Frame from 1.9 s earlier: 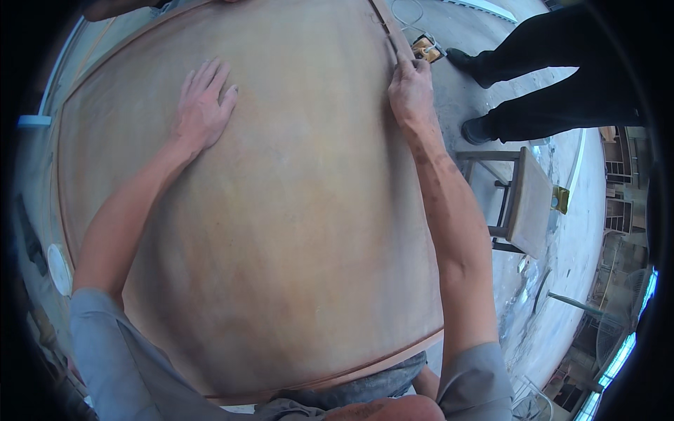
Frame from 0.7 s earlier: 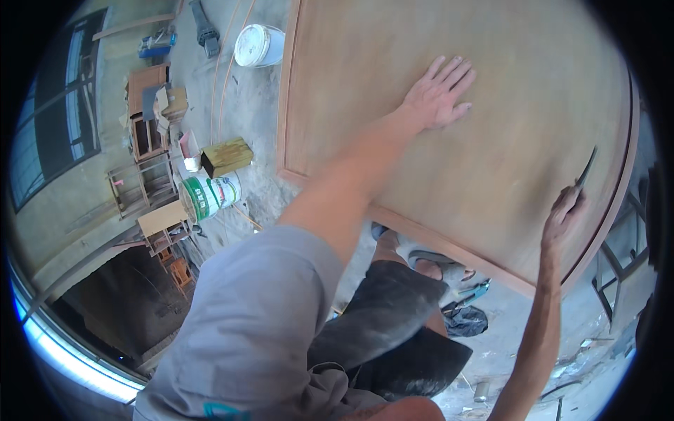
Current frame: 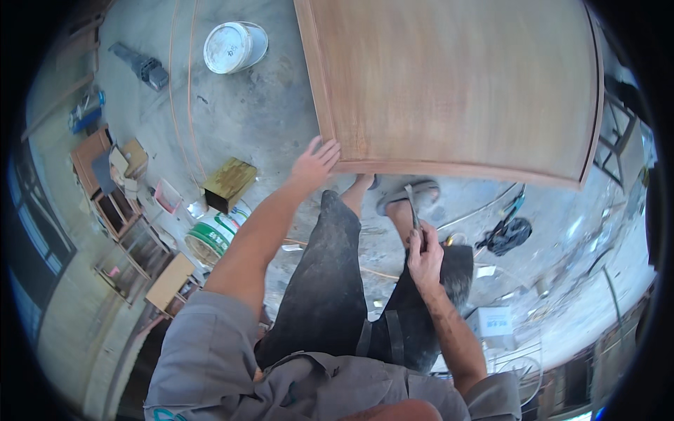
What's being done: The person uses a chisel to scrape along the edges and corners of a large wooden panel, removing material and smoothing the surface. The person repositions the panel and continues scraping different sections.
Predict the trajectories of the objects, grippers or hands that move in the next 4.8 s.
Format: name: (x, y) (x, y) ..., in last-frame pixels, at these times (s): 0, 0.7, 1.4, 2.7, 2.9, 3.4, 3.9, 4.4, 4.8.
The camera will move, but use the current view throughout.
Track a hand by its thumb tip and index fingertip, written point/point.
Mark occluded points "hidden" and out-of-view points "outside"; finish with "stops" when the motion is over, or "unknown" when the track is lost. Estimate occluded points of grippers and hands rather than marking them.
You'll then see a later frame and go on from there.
wood-handled metal chisel: (417, 224) (350, 189) (341, 149) (339, 139) (337, 125) (334, 107) (334, 109) (333, 99) (332, 99)
left hand: (330, 175)/(339, 151) (278, 78)/(275, 76) outside stops
right hand: (416, 233)/(420, 223) (347, 192)/(353, 182) (336, 164)/(341, 147) (336, 156)/(339, 137) (333, 143)/(337, 124) (331, 125)/(335, 106) (330, 125)/(334, 107) (329, 119)/(334, 99) (328, 118)/(332, 99)

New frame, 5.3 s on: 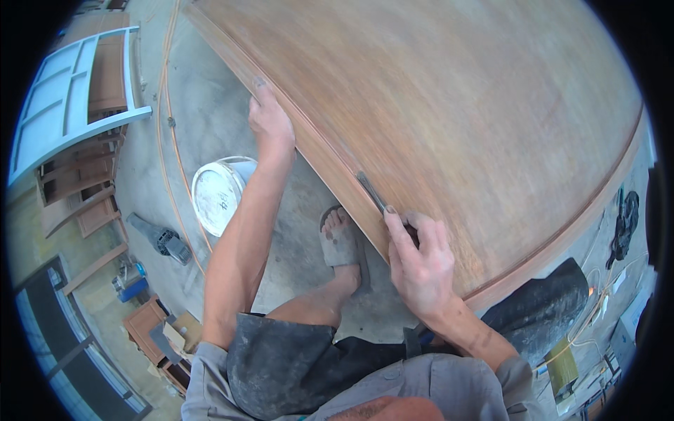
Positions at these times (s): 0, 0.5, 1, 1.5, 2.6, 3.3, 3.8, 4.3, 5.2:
wood-handled metal chisel: (391, 213) (329, 102) (314, 68) (336, 89) (363, 65) (350, 59) (335, 76) (317, 74) (317, 71)
left hand: (259, 83)/(273, 87) (263, 84)/(272, 87) (264, 84)/(276, 86) (265, 83)/(275, 88) (272, 81)/(275, 82) (279, 77)/(278, 83) stops
right hand: (402, 243)/(394, 209) (353, 121)/(330, 97) (325, 73)/(306, 70) (349, 95)/(330, 89) (351, 52)/(324, 40) (319, 77)/(322, 70) (314, 76)/(298, 74) (303, 81)/(291, 79) (292, 83)/(304, 81)

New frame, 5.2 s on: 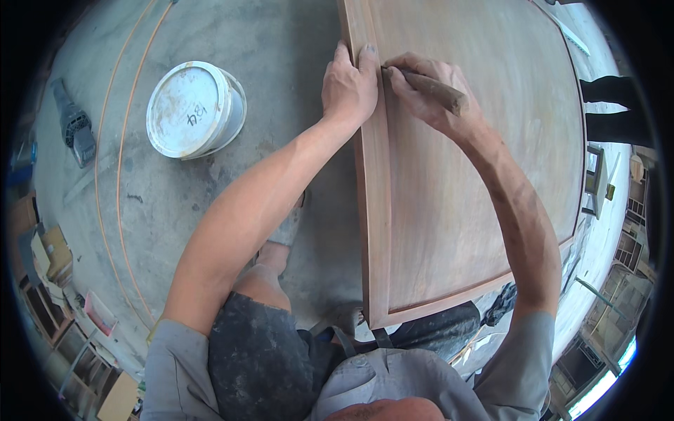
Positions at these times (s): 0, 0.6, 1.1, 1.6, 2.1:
wood-handled metal chisel: (419, 83) (420, 134) (418, 221) (423, 228) (418, 142)
left hand: (371, 49)/(342, 45) (366, 41)/(344, 43) (360, 38)/(345, 43) stops
right hand: (396, 72)/(396, 76) (398, 120)/(397, 113) (401, 202)/(407, 194) (408, 214)/(410, 204) (397, 124)/(396, 115)

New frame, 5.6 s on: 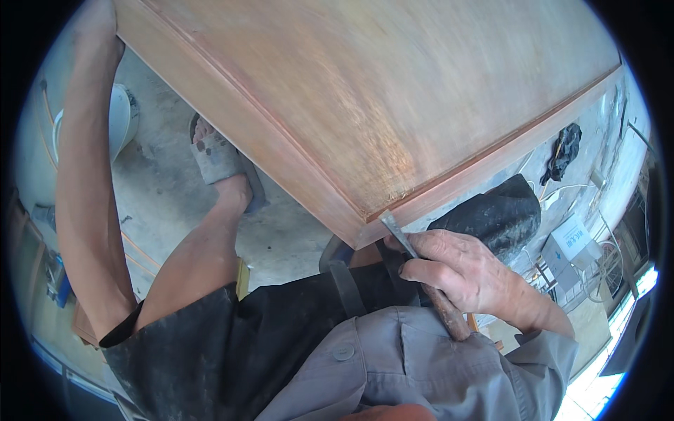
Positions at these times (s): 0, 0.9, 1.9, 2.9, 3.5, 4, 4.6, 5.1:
wood-handled metal chisel: (423, 274) (400, 26) (310, 163) (319, 164) (330, 179) (320, 165) (322, 172) (332, 173)
right hand: (417, 272)/(407, 257) (400, 54)/outside (536, 61)/(542, 54) (536, 61)/(539, 53) (540, 63)/(540, 56) (537, 60)/(538, 52) (536, 59)/(537, 49) (541, 61)/(539, 50)

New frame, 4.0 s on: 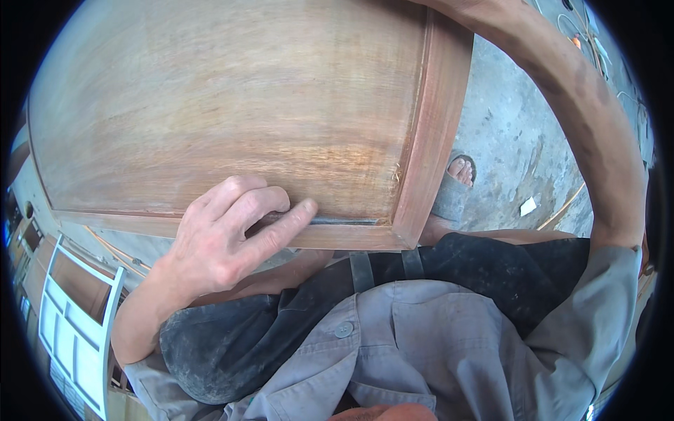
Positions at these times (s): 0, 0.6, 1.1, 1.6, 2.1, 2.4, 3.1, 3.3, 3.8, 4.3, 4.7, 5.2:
wood-handled metal chisel: (295, 220) (307, 220) (314, 215) (320, 197) (183, 102) (163, 168) (205, 193) (215, 196) (194, 193) (201, 188) (167, 190) (129, 189)
left hand: (278, 239)/(315, 205) (276, 241)/(323, 211) (280, 241)/(329, 207) (296, 215)/(338, 177) (155, 134)/(160, 112) (160, 179)/(161, 166) (164, 265)/(177, 268) (159, 286)/(176, 283) (162, 292)/(181, 288) (160, 290)/(177, 285) (161, 289)/(178, 282) (164, 289)/(182, 283)
right hand: outside outside outside outside (262, 95)/(202, 62) (212, 191)/(167, 155) (242, 203)/(192, 184) (257, 218)/(196, 198) (228, 209)/(179, 199) (240, 206)/(188, 195) (199, 204)/(156, 194) (152, 194)/(121, 191)

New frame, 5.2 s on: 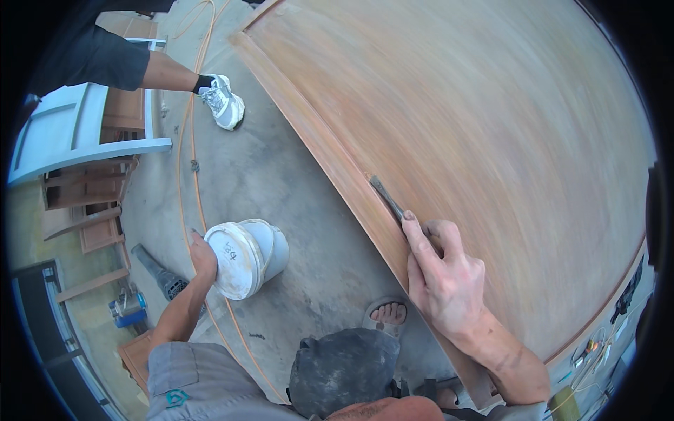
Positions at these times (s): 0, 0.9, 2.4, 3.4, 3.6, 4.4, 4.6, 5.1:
wood-handled metal chisel: (409, 220) (361, 151) (311, 93) (389, 83) (458, 85) (452, 134) (455, 142) (468, 160)
left hand: (193, 230)/(208, 243) (196, 232)/(212, 244) (199, 235)/(216, 249) (201, 237)/(216, 247) (206, 237)/(221, 247) (284, 90)/(280, 70) (284, 95)/(282, 86) (236, 56)/(229, 66)
right hand: (420, 252)/(411, 216) (377, 180)/(362, 146) (321, 111)/(313, 87) (402, 98)/(400, 70) (457, 98)/(456, 75) (451, 144)/(449, 118) (455, 150)/(452, 124) (467, 165)/(465, 137)

